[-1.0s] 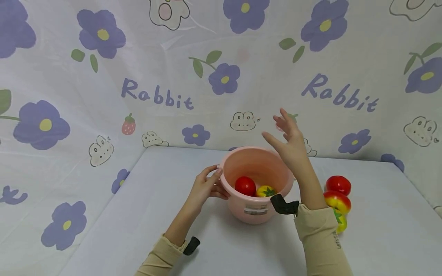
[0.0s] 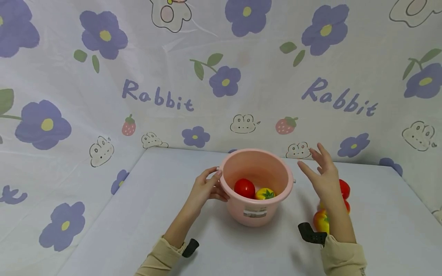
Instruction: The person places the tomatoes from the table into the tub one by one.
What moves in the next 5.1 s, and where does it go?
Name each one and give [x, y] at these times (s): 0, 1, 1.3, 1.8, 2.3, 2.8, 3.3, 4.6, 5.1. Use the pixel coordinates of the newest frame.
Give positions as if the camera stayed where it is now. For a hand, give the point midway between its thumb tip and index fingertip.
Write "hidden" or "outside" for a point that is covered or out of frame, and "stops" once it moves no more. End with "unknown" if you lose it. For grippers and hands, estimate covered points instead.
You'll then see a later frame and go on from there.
red and yellow tomato: [347, 207] [347, 207] [347, 207] [333, 206] [336, 202] [338, 199] [328, 180] [289, 130] [266, 127]
right hand: [305, 151] [332, 181] [338, 186] [337, 190] unknown

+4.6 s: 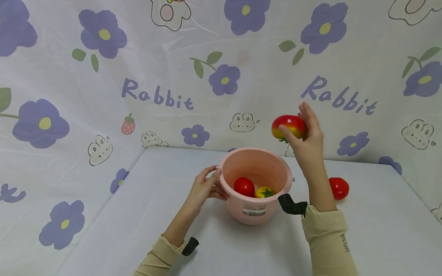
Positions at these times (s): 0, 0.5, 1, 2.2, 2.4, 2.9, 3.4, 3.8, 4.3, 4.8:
red and yellow tomato: [289, 127] [266, 124] [248, 129] [260, 178] stops
yellow and red tomato with green stem: [329, 222] [329, 222] [329, 222] [329, 222] [329, 222] [329, 222] [329, 222] [329, 222] [329, 222] [337, 225]
right hand: [289, 118] [266, 114] [249, 118] [251, 123] unknown

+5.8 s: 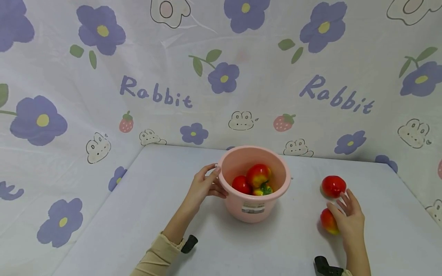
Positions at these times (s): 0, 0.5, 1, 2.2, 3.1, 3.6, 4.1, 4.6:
yellow and red tomato with green stem: [332, 221] [330, 219] [326, 218] [311, 208] [315, 176] [301, 158] [280, 146] [265, 138]
right hand: [332, 190] [329, 188] [329, 187] [307, 179] [315, 151] [300, 133] [278, 122] [261, 115]

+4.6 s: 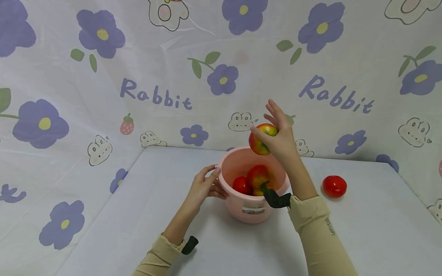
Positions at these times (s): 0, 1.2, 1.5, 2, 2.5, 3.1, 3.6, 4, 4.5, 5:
yellow and red tomato with green stem: [264, 139] [237, 183] stops
red tomato: [334, 186] [334, 186] [334, 186] [334, 186] [334, 186] [335, 187] [335, 187] [331, 176] [322, 153] [308, 134]
right hand: [260, 116] [268, 124] [282, 127] [310, 135] [325, 156] [332, 172] [333, 175] [331, 165] [323, 143] [308, 128]

